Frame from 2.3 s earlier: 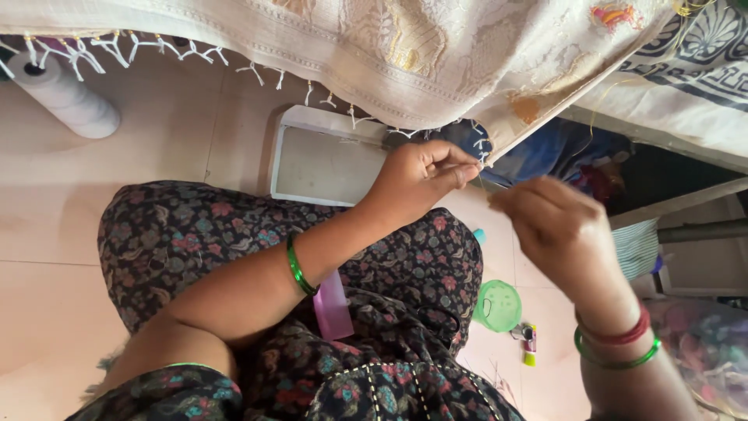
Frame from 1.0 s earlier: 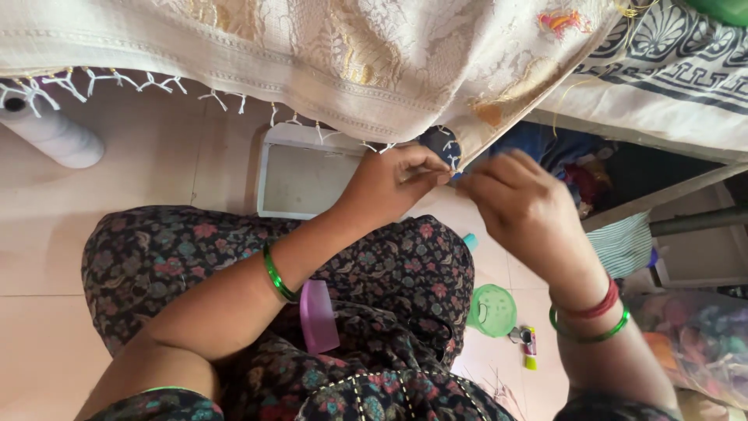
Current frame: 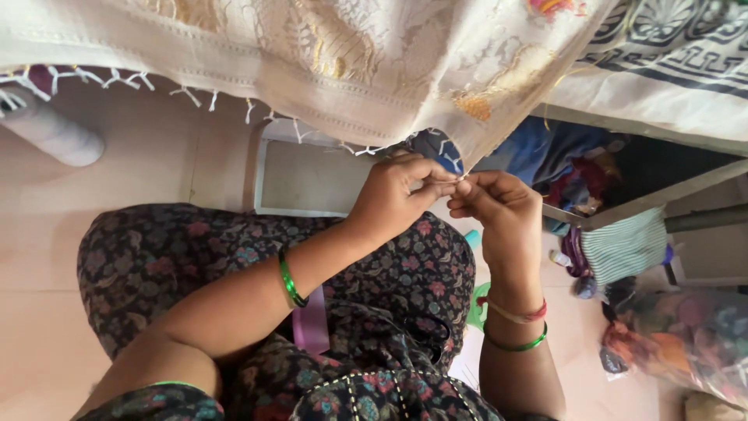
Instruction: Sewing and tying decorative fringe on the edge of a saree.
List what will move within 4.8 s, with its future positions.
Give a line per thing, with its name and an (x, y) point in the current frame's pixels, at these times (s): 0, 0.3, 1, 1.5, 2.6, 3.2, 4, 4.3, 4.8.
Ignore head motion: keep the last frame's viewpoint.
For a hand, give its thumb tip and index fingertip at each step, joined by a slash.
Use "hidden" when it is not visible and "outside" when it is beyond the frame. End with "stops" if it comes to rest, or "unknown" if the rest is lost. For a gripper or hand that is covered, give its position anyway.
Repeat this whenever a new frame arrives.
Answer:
cream saree with gold motifs and fringe: (351, 64) (349, 70) (341, 75) (338, 71) (324, 70) (333, 73) (329, 71) (330, 72) (337, 70)
pinkish-brown thread tassel: hidden hidden (413, 210) (427, 208) (422, 210) (438, 204) hidden hidden hidden
left hand: (448, 186)/(446, 178) (446, 188)/(438, 175) (437, 176)/(426, 176) (449, 176)/(444, 169) (438, 168)/(434, 176) (447, 185)/(449, 175) (453, 199)/(446, 196) (448, 201)/(443, 200) (452, 207)/(448, 205)
right hand: (465, 183)/(464, 181) (465, 185)/(461, 183) (460, 187)/(459, 185) (460, 190)/(462, 187) (461, 190)/(465, 189) (462, 191)/(467, 191) (466, 186)/(476, 191) (477, 198)/(482, 189) (474, 199)/(478, 195)

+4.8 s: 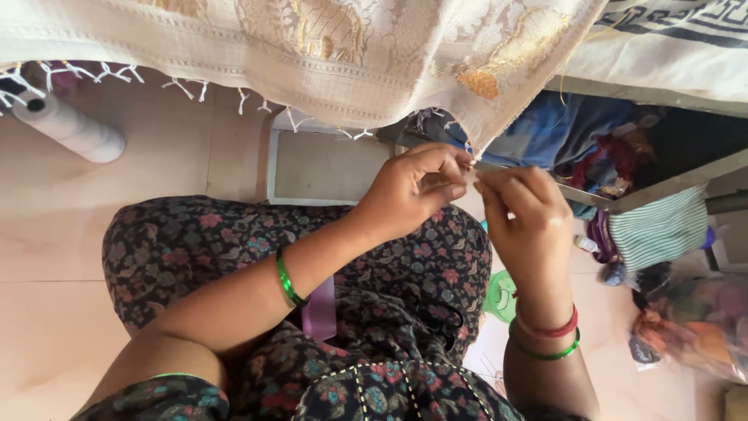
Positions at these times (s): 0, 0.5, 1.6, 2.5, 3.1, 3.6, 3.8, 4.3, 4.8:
thin gold thread: (472, 175) (480, 178) (467, 178) (472, 183) (488, 175) (477, 197) (492, 183) stops
left hand: (462, 190)/(457, 189) (468, 186)/(465, 181) (463, 189)/(461, 184) (468, 194)/(464, 189) (470, 208)/(466, 198) (487, 183)/(484, 180) (478, 184)/(478, 176) (472, 182)/(475, 175) (480, 193)/(483, 188)
right hand: (485, 182)/(488, 177) (495, 184)/(495, 178) (482, 178)/(494, 152) (474, 193)/(483, 180) (498, 176)/(505, 181) (469, 206)/(477, 204) (492, 192)/(502, 183) (496, 185)/(480, 184) (503, 184)/(490, 171)

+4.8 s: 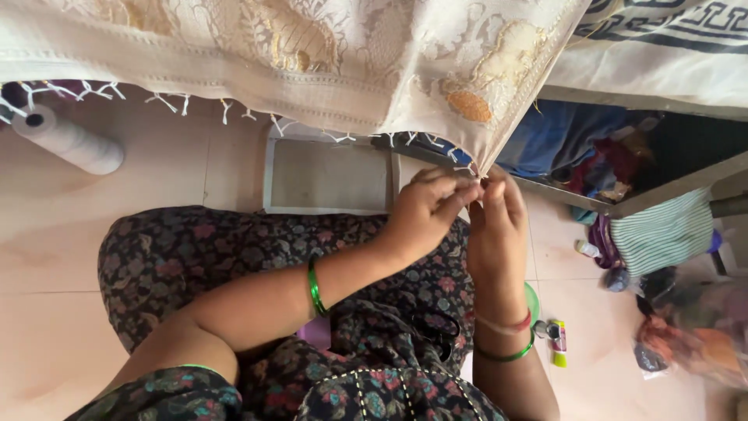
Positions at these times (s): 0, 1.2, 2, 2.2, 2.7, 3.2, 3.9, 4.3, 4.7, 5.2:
cream saree with gold motifs and fringe: (321, 61) (315, 34) (317, 32) (339, 57) (336, 74) (354, 65) (340, 48) (338, 40) (339, 56) (326, 57)
thin gold thread: (482, 189) (501, 175) (488, 235) (502, 217) (510, 187) (488, 164) (385, 147) (402, 146) (441, 171) (429, 171)
pinkish-brown thread tassel: hidden hidden hidden hidden (414, 221) (395, 221) hidden hidden hidden hidden
left hand: (472, 196)/(476, 191) (476, 190)/(477, 190) (463, 179)/(473, 183) (454, 171)/(465, 178) (463, 200)/(468, 204) (453, 187)/(453, 185) (405, 170)/(409, 160) (419, 172)/(416, 168) (431, 174)/(439, 173) (425, 178)/(429, 171)
right hand: (495, 186)/(482, 174) (536, 166)/(530, 158) (468, 231)/(471, 228) (636, 290)/(618, 282) (643, 142)/(631, 154) (592, 100)/(574, 115) (352, 126)/(350, 119) (370, 117)/(366, 98) (447, 174)/(453, 156) (437, 169)/(422, 166)

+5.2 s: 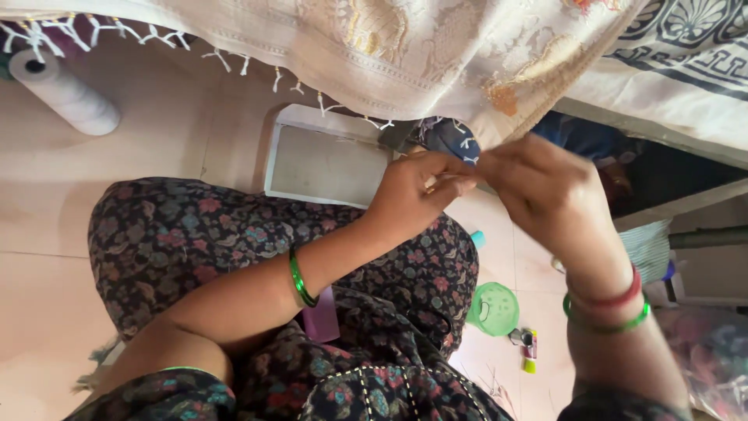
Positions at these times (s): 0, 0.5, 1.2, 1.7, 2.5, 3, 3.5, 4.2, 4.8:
cream saree with gold motifs and fringe: (388, 49) (385, 49) (395, 51) (384, 53) (369, 58) (364, 52) (354, 53) (371, 51) (365, 50)
thin gold thread: (477, 175) (464, 172) (474, 169) (482, 179) (479, 183) (488, 183) (496, 192) (478, 181) (487, 184)
left hand: (465, 182)/(469, 176) (458, 176)/(456, 177) (460, 177)/(463, 171) (471, 183)/(474, 182) (480, 195)/(466, 190) (487, 199)/(475, 194) (482, 203)/(479, 194) (474, 184)/(466, 185) (481, 193)/(477, 188)
right hand: (493, 174)/(482, 168) (494, 148)/(496, 127) (478, 142)/(472, 143) (493, 178)/(498, 176) (488, 186)/(486, 185) (492, 184)/(495, 182) (523, 195)/(516, 196) (486, 185)/(485, 177) (492, 193)/(494, 187)

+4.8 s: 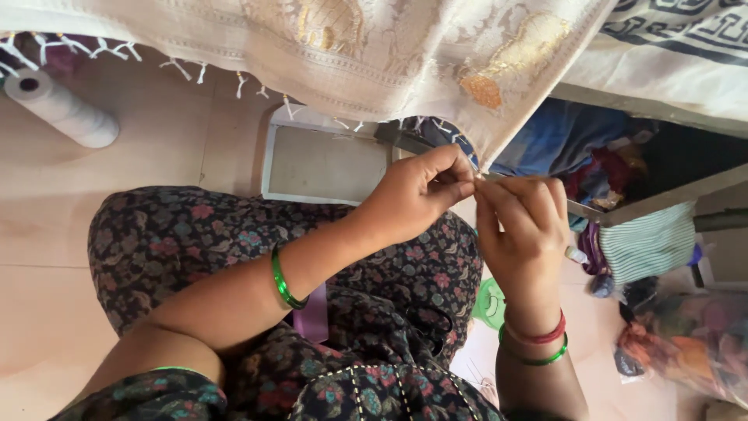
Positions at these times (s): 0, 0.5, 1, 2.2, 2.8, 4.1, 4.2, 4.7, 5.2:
cream saree with gold motifs and fringe: (341, 49) (337, 50) (337, 50) (339, 54) (339, 57) (346, 69) (346, 71) (345, 71) (352, 71)
thin gold thread: (478, 181) (478, 185) (473, 185) (490, 207) (491, 210) (497, 223) (504, 229) (488, 236) (489, 228)
left hand: (473, 191)/(469, 185) (471, 193)/(468, 190) (468, 191)/(466, 187) (477, 207)/(470, 201) (475, 210)/(471, 207) (453, 254)/(445, 248) (455, 256)/(447, 248) (462, 256)/(451, 244) (479, 228)/(473, 212)
right hand: (483, 191)/(483, 185) (488, 191)/(493, 186) (477, 191)/(484, 183) (495, 229)/(499, 223) (495, 214)/(508, 207) (529, 224)/(528, 236) (489, 229)/(490, 236) (467, 255)/(471, 252) (473, 258)/(480, 260)

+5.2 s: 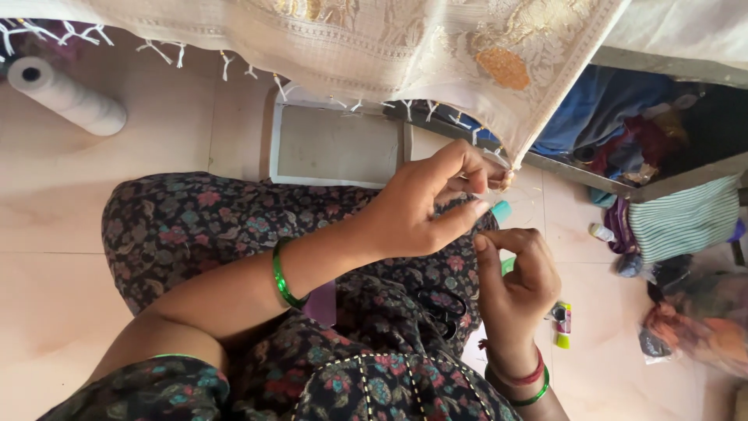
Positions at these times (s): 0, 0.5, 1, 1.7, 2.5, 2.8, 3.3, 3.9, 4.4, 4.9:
cream saree with gold motifs and fringe: (339, 35) (325, 28) (318, 27) (335, 24) (328, 19) (323, 20) (321, 18) (312, 10) (316, 13) (321, 6)
thin gold thread: (497, 206) (499, 190) (497, 171) (510, 201) (495, 161) (489, 162) (470, 153) (511, 159) (481, 162) (511, 159)
pinkish-brown thread tassel: hidden hidden hidden hidden hidden hidden (450, 185) hidden hidden (458, 201)
left hand: (486, 206)/(478, 189) (482, 194)/(478, 179) (498, 193)/(500, 180) (494, 172)/(505, 171) (472, 165)/(470, 152) (479, 158)/(466, 154) (462, 137)/(452, 138) (499, 169)/(498, 150) (494, 150)/(495, 132) (499, 161)/(498, 157)
right hand: (481, 237)/(488, 240) (547, 199)/(579, 173) (506, 170)/(523, 142) (515, 204)/(531, 202) (518, 170)/(524, 174) (507, 173)/(503, 165) (515, 184)/(493, 171) (533, 154)/(534, 156) (509, 125)/(510, 111) (509, 177)/(520, 167)

